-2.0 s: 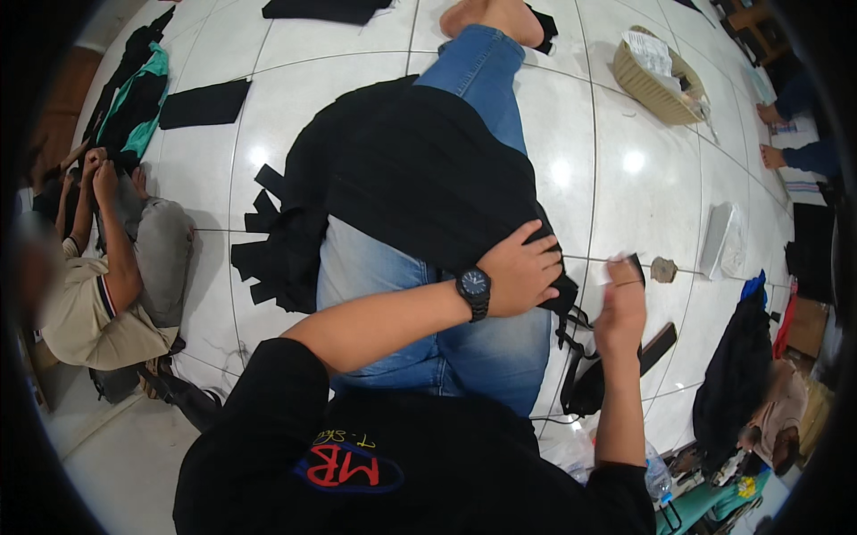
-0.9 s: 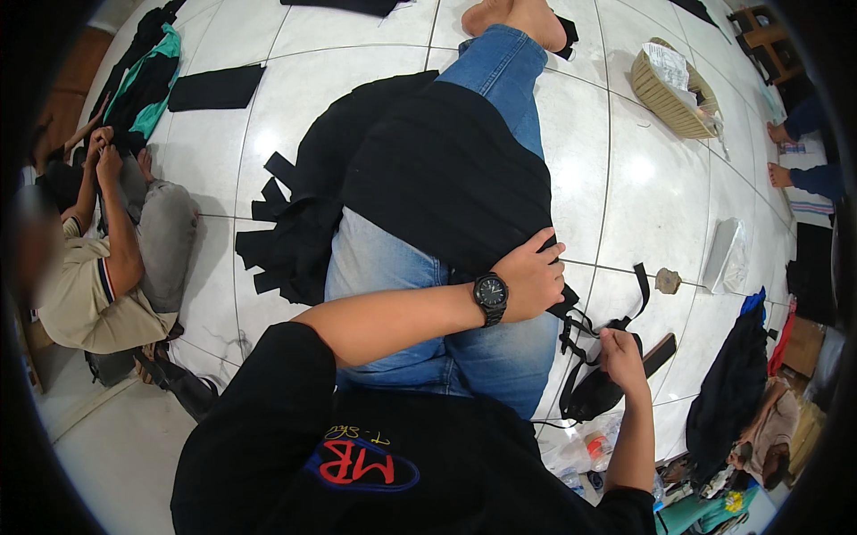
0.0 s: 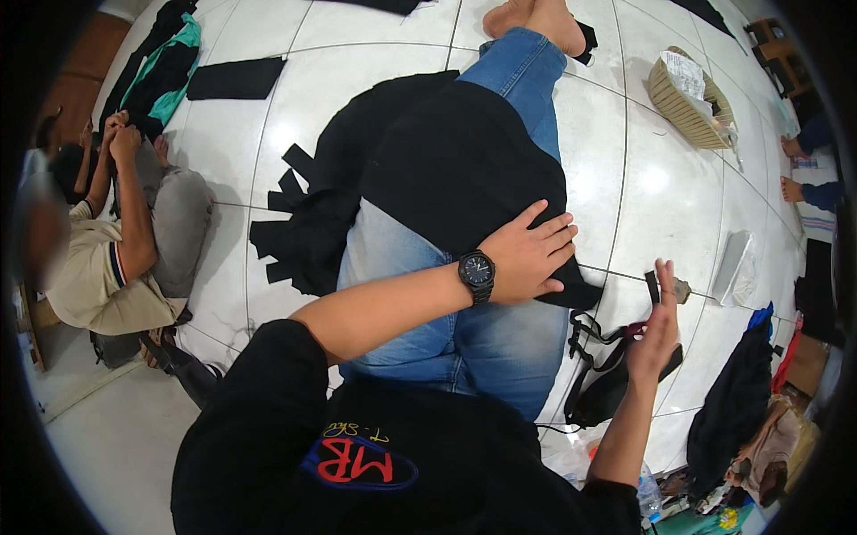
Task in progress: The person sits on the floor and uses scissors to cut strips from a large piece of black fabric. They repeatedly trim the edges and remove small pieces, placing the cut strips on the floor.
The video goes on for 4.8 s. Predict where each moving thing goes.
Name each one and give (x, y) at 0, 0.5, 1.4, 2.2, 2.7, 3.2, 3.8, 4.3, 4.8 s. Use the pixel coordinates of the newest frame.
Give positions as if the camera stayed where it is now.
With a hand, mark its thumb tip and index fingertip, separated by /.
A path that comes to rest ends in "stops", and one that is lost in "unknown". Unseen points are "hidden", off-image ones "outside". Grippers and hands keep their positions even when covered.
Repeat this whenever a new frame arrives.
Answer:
left hand: (557, 285)/(571, 254) (553, 288)/(568, 257) (536, 273)/(559, 238) (533, 263)/(558, 238) (528, 262)/(556, 237) (515, 250)/(532, 213) (517, 253)/(536, 220) (507, 246)/(516, 205) unknown
right hand: (663, 303)/(656, 289) (620, 352)/(622, 374) (684, 309)/(661, 290) (679, 364)/(679, 380) (638, 338)/(643, 343) (600, 289)/(609, 291) (657, 352)/(663, 365) (679, 294)/(657, 271) (638, 335)/(645, 348)

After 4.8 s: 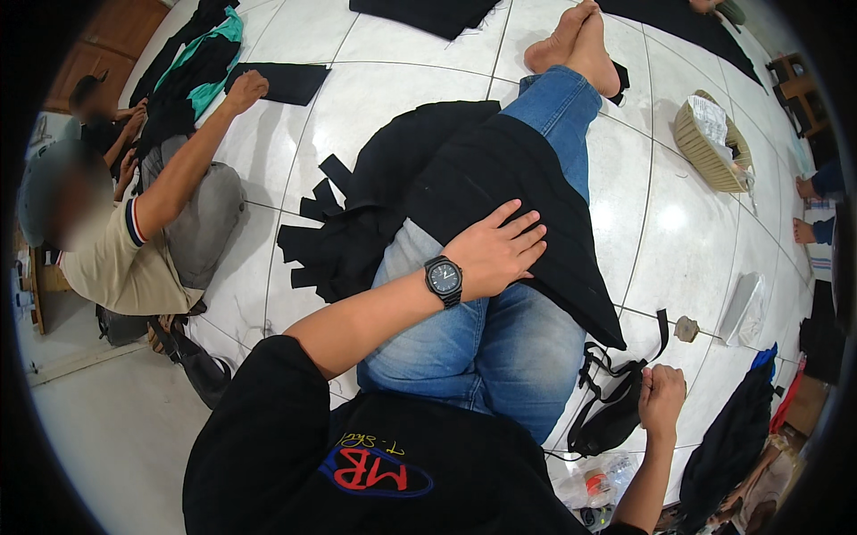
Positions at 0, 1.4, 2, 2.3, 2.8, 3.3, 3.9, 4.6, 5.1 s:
red thread snips: hidden hidden hidden hidden (708, 393) (501, 377) (606, 328) (613, 328) (636, 315)
thin black thread: hidden hidden hidden hidden hidden (469, 280) (270, 398) (331, 304) (265, 364)
right hand: (647, 369)/(652, 383) (660, 376)/(665, 388) (682, 401)/(684, 414) (710, 427)/(704, 439) (738, 382)/(728, 368) (521, 319)/(475, 287) (629, 281)/(592, 271) (629, 282)/(605, 270) (651, 270)/(638, 258)

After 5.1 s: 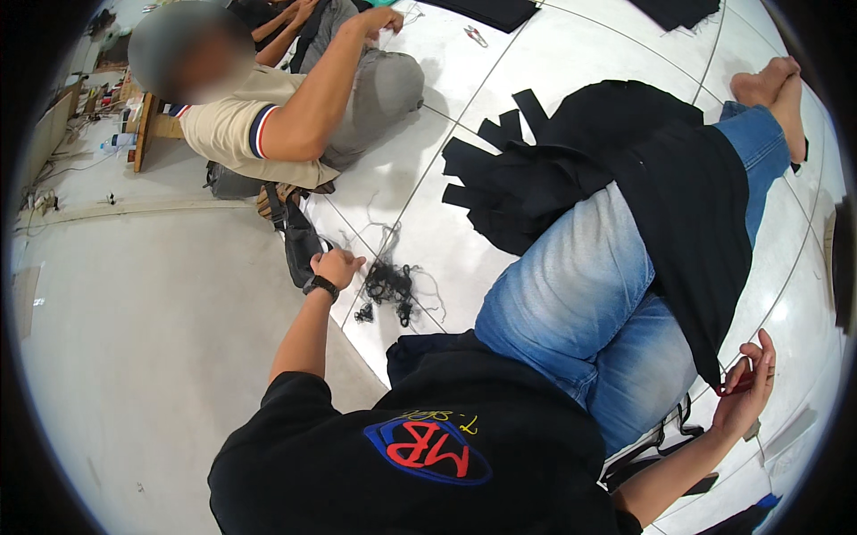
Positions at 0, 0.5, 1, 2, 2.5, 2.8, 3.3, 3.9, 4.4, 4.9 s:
red thread snips: (738, 384) (738, 388) (731, 386) (714, 396) (708, 407) (704, 413) (692, 378) (700, 380) (711, 383) (703, 383)
large black fabric panel: (686, 214) (686, 214) (686, 214) (699, 226) (691, 254) (703, 273) (678, 259) stops
left hand: (360, 265)/(354, 265) (355, 234)/(353, 227) (376, 228)/(373, 204) (591, 190)/(610, 142) (550, 160)/(589, 151) (694, 306)/(718, 293) (705, 356)/(705, 349) (719, 346)/(714, 340) (721, 350)/(716, 342) (719, 355)/(716, 345)
right hand: (770, 348)/(763, 330) (767, 355)/(763, 337) (758, 355)/(757, 342) (722, 361)/(720, 372) (695, 372)/(697, 374) (721, 391)/(713, 383) (684, 361)/(683, 364) (692, 357)/(691, 356) (701, 357)/(701, 358) (705, 362)/(704, 365)

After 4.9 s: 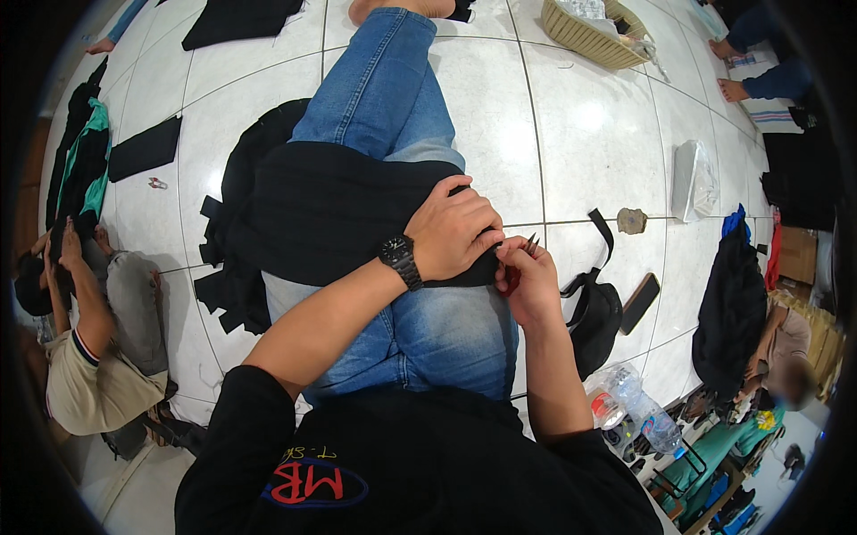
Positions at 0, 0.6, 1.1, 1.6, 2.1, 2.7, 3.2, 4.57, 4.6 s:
large black fabric panel: (371, 214) (372, 214) (374, 212) (375, 213) (374, 217) (376, 220) (348, 207) stops
left hand: (501, 235)/(491, 230) (507, 238)/(494, 232) (509, 243)/(495, 236) (502, 240)/(495, 233) (489, 268)/(495, 225) (495, 278)/(496, 227) (482, 261)/(490, 224) (447, 255)/(459, 207) (447, 254)/(460, 208)
right hand: (501, 249)/(503, 252) (503, 251)/(506, 253) (507, 252)/(507, 256) (527, 241)/(523, 241) (589, 230)/(583, 234) (587, 271)/(589, 279) (528, 260)/(533, 255) (554, 260)/(562, 253) (561, 268)/(567, 262)

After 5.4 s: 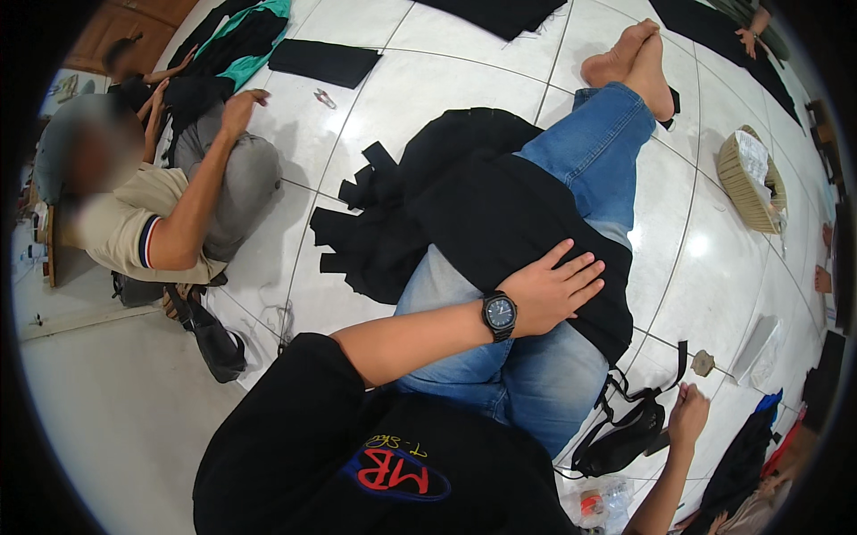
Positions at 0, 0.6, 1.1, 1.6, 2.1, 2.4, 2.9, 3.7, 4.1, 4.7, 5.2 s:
red thread snips: hidden hidden hidden (660, 392) hidden hidden hidden hidden hidden (654, 440) hidden
left hand: (575, 314)/(600, 283) (569, 311)/(588, 275) (561, 306)/(574, 267) (564, 318)/(583, 290) (563, 320)/(580, 292) (564, 320)/(578, 292) (548, 311)/(566, 276) (547, 314)/(562, 269) (544, 311)/(563, 281) (552, 317)/(569, 291) (551, 311)/(567, 282)
right hand: (683, 387)/(684, 398) (666, 380)/(668, 382) (636, 347)/(648, 343) (680, 381)/(674, 357) (656, 394)/(662, 407) (689, 418)/(693, 432) (662, 373)/(665, 377) (686, 363)/(697, 340) (665, 403)/(671, 415) (687, 405)/(671, 410) (661, 407)/(665, 421)

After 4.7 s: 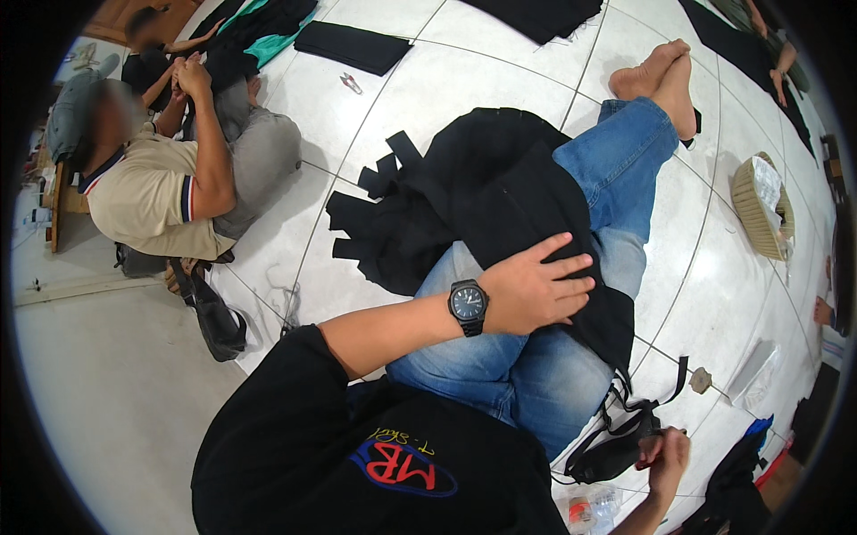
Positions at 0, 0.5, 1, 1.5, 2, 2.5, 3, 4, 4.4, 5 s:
red thread snips: (649, 451) hidden hidden hidden hidden (729, 458) (530, 395) (693, 366) (663, 376) (620, 388)
large black fabric panel: (538, 238) (550, 246) (553, 248) (553, 246) (553, 246) (541, 249) (541, 249) (541, 249) (556, 256) (552, 247)
thin black thread: hidden hidden hidden hidden hidden hidden (482, 289) (254, 298) hidden hidden
left hand: (565, 321)/(584, 297) (564, 315)/(582, 288) (561, 315)/(581, 290) (564, 316)/(581, 289) (560, 314)/(579, 290) (583, 345)/(601, 316) (461, 286)/(460, 280) (246, 292)/(245, 285) (538, 320)/(551, 315) (341, 298)/(364, 265)
right hand: (684, 420)/(668, 423) (658, 420)/(660, 433) (674, 440)/(672, 454) (681, 454)/(679, 465) (694, 487)/(693, 489) (750, 460)/(752, 443) (562, 339)/(503, 311) (714, 342)/(711, 325) (651, 359)/(639, 362) (617, 372)/(622, 363)

